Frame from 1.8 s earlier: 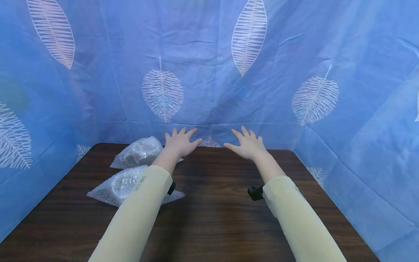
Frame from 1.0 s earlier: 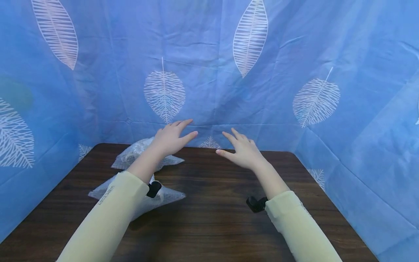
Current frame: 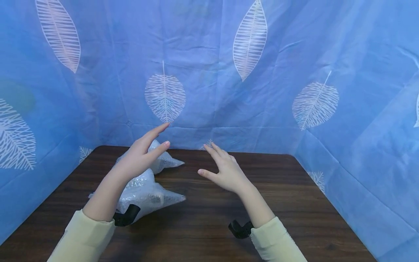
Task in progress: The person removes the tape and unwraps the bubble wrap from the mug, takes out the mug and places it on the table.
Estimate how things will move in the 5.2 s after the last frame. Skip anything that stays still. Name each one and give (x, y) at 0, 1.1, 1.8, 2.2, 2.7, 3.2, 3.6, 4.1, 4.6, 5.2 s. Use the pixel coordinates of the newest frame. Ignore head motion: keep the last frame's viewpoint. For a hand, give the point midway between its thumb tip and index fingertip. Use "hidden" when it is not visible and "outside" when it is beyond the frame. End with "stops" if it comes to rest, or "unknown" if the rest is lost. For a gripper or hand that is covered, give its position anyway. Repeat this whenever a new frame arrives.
clear bubble wrap sheet: (140, 194) (140, 194) (139, 195) (139, 196) (139, 195) (139, 196) (139, 195) (146, 193) (159, 187) (177, 183)
left hand: (174, 133) (129, 160) (128, 180) (129, 184) (129, 184) (130, 186) (132, 186) (139, 185) (151, 180) (169, 176)

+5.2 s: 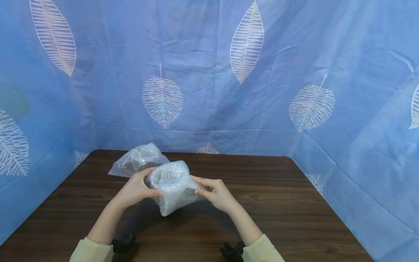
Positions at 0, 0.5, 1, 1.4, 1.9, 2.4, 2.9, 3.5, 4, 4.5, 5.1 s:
clear bubble wrap sheet: (174, 187) (191, 184) (206, 183) (214, 183) (219, 184) (219, 186) (219, 187) (216, 188) (214, 190) stops
left hand: (166, 180) (184, 176) (201, 175) (209, 175) (214, 176) (215, 178) (214, 176) (206, 165) (210, 169) stops
right hand: (198, 184) (214, 181) (230, 180) (237, 180) (241, 182) (241, 183) (241, 183) (229, 175) (214, 184) stops

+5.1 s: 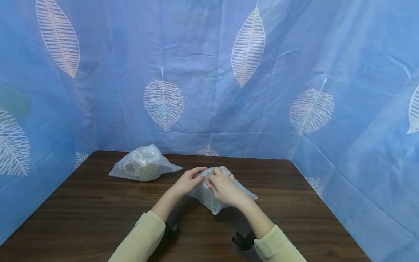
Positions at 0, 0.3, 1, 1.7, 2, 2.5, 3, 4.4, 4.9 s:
right hand: (214, 188) (213, 189) (214, 186) (220, 178) (223, 177) (238, 169) (250, 176) (241, 189) (242, 190)

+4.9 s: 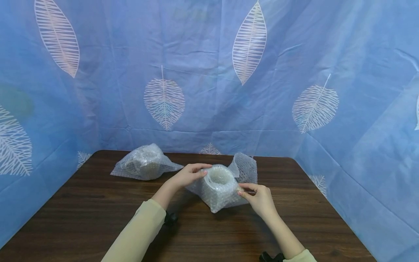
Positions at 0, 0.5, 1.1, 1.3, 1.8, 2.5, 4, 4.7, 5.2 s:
left hand: (215, 169) (215, 167) (213, 163) (209, 160) (197, 158) (194, 168) (206, 176) (201, 181) (199, 184)
right hand: (243, 189) (243, 190) (242, 190) (242, 190) (242, 190) (243, 188) (246, 185) (254, 190) (262, 195)

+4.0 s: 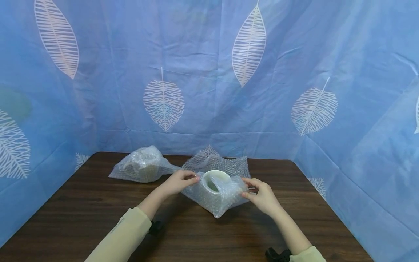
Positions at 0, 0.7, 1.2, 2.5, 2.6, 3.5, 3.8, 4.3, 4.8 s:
clear bubble wrap sheet: (217, 189) (218, 190) (220, 192) (217, 199) stops
white ceramic mug: (216, 188) (216, 188) (216, 188) (216, 188) (216, 188) (217, 188) (217, 185) (216, 181) (215, 178)
left hand: (205, 179) (200, 183) (199, 186) (177, 205) (176, 201) (188, 203) (190, 199) stops
right hand: (246, 187) (254, 192) (262, 197) (262, 216) (261, 215) (256, 215) (255, 212) (255, 210) unknown

